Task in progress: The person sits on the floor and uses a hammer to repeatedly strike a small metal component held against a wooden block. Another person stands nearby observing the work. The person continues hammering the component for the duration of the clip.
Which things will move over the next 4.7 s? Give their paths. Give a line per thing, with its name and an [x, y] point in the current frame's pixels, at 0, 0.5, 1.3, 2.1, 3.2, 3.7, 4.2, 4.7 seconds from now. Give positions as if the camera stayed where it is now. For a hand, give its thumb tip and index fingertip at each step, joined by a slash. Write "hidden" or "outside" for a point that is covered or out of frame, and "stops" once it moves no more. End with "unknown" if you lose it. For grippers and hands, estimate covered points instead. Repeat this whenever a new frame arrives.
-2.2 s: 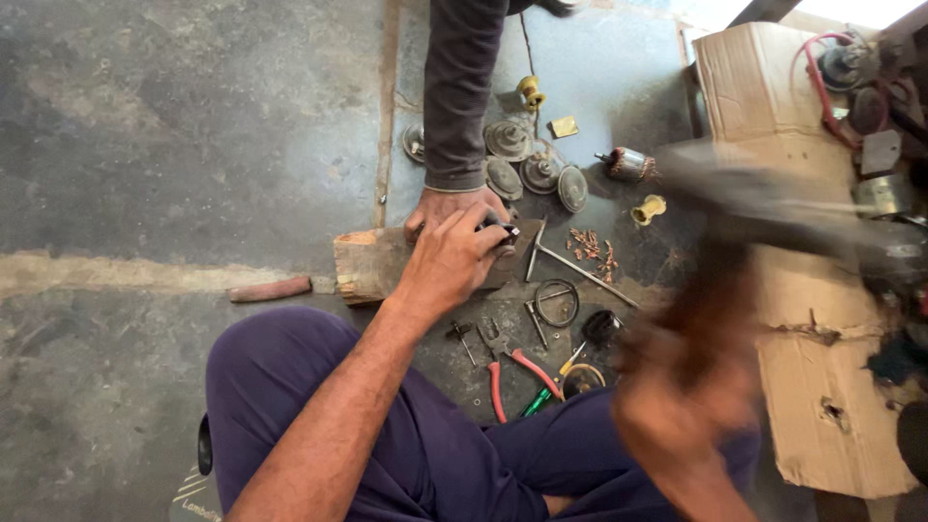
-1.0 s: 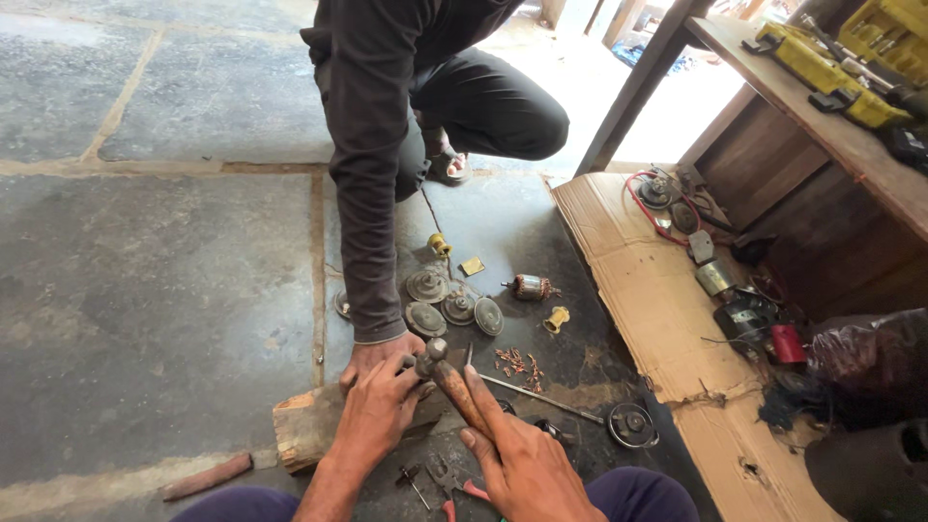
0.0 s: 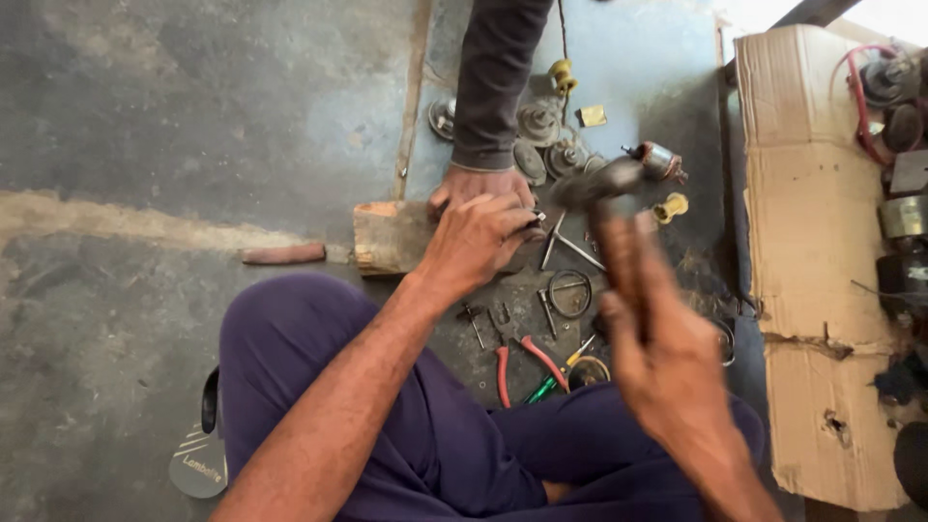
ball-peen hammer with wooden handle: [618, 258] [620, 274] [758, 248] [760, 266] [650, 281] [620, 282] [697, 274] [656, 266]
right hand: [609, 300]/[655, 219] [613, 310]/[656, 235] [686, 312]/[749, 258] [671, 310]/[749, 247] [635, 324]/[682, 244] [608, 321]/[648, 244] [602, 315]/[627, 243] [630, 308]/[669, 231]

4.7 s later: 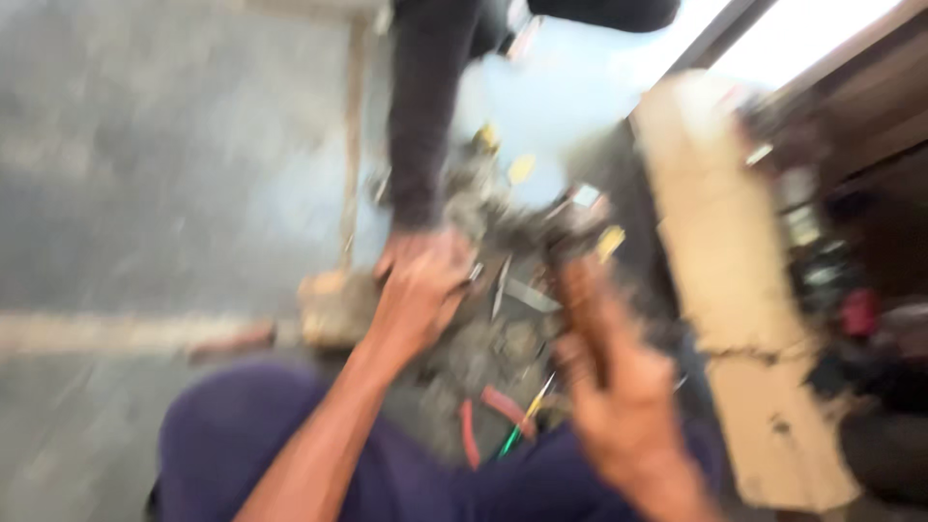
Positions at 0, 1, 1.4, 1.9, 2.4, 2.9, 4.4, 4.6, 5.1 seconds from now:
ball-peen hammer with wooden handle: [581, 297] [516, 315] [518, 315] [519, 311] [524, 318] [532, 312] [611, 315] [547, 319] [585, 331]
left hand: [466, 293]/[471, 269] [470, 299]/[467, 289] [470, 297]/[465, 285] [469, 296]/[468, 284] [473, 294]/[472, 282] [468, 295]/[471, 279] [473, 290]/[472, 278] [471, 291]/[474, 278] [470, 285]/[462, 273]
right hand: [566, 339]/[587, 265] [513, 354]/[537, 284] [516, 355]/[538, 278] [518, 352]/[540, 270] [524, 355]/[538, 272] [538, 352]/[560, 274] [558, 355]/[598, 286] [542, 356]/[568, 283] [581, 367]/[610, 298]

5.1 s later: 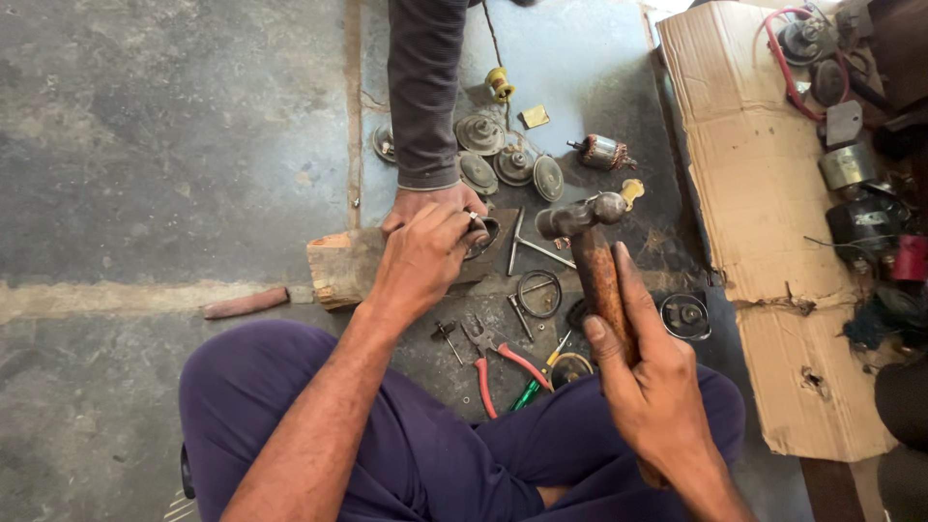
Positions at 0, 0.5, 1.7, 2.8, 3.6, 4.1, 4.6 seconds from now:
ball-peen hammer with wooden handle: [599, 283] [559, 281] [625, 248] [577, 261] [574, 264] [577, 258] [768, 330]
right hand: [594, 320]/[628, 247] [557, 324]/[584, 240] [613, 302]/[661, 205] [569, 301]/[608, 215] [566, 299]/[597, 220] [570, 299]/[604, 215] [572, 311]/[597, 242]

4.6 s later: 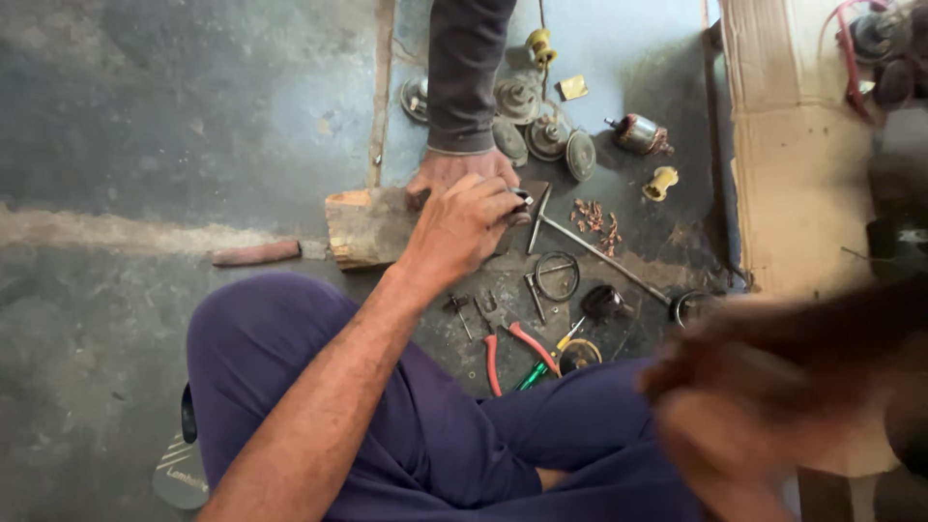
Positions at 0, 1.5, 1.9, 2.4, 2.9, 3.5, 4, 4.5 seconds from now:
ball-peen hammer with wooden handle: [819, 341] [587, 249] [565, 246] [631, 237] [634, 258] [643, 246] [732, 272] [565, 246]
right hand: [607, 300]/[645, 232] [578, 292]/[612, 210] [569, 294]/[590, 212] [617, 277]/[665, 194] [616, 291]/[674, 214] [606, 281]/[659, 205] [600, 287]/[649, 204] [559, 288]/[591, 203]

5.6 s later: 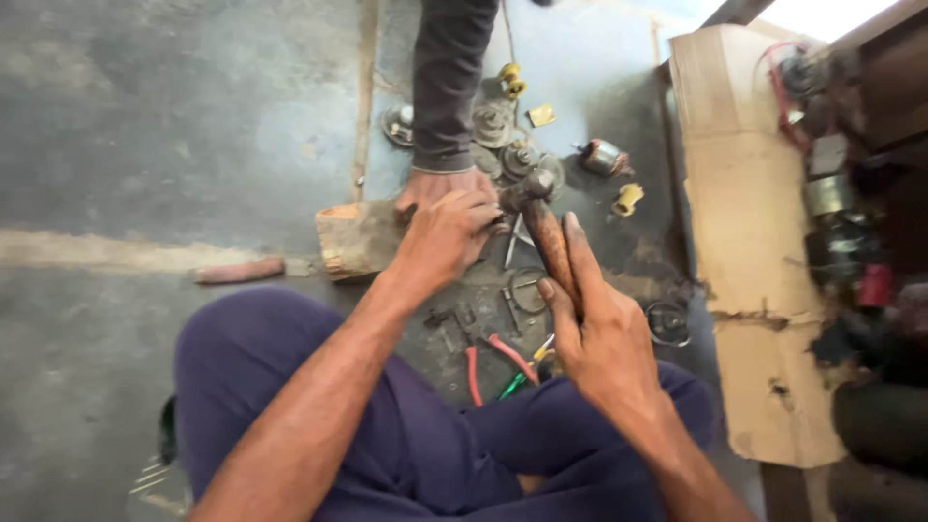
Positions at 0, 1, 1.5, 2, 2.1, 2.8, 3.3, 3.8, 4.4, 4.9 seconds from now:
ball-peen hammer with wooden handle: [551, 246] [556, 246] [618, 235] [672, 241] [621, 259] [612, 240] [540, 246] [553, 239] [655, 263] [600, 317]
right hand: [558, 279]/[587, 207] [556, 278]/[585, 205] [608, 279]/[650, 201] [638, 295]/[707, 225] [578, 275]/[621, 203] [595, 271]/[642, 196] [541, 282]/[554, 210] [553, 275]/[570, 201] [648, 264]/[654, 234] [622, 296]/[603, 300]

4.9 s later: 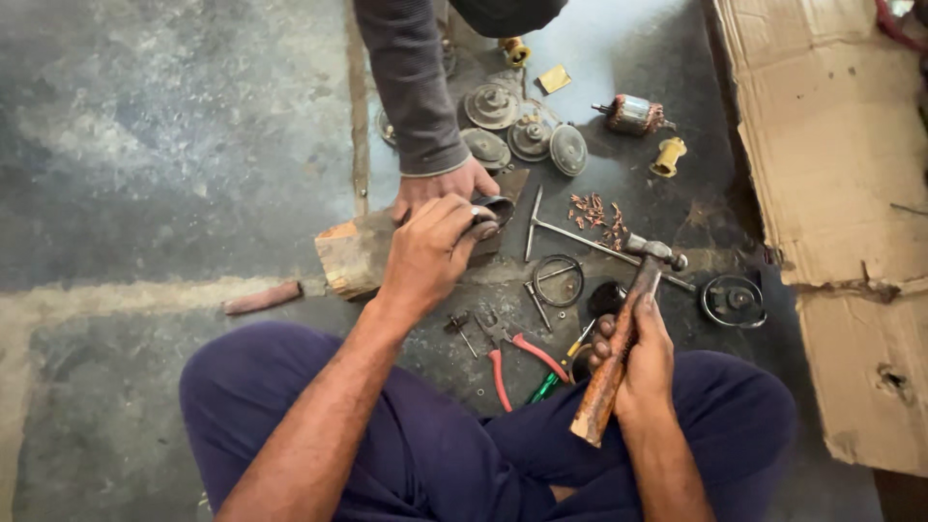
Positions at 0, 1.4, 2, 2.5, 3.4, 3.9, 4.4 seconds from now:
ball-peen hammer with wooden handle: [626, 322] [662, 279] [584, 297] [633, 313] [645, 283] [768, 278] [704, 308]
small metal component: [484, 213] [498, 221] [493, 227] [485, 216] [508, 217] [505, 221] [500, 225]
left hand: [485, 232]/[483, 217] [493, 244]/[491, 225] [494, 243]/[488, 229] [490, 230]/[479, 214] [496, 239]/[504, 221] [497, 247]/[500, 226] [500, 244]/[496, 227]
right hand: [651, 298]/[630, 302] [609, 344]/[593, 319] [582, 315]/[609, 250] [615, 350]/[647, 276] [582, 342]/[623, 255] [621, 329]/[660, 272] [664, 363]/[751, 283]

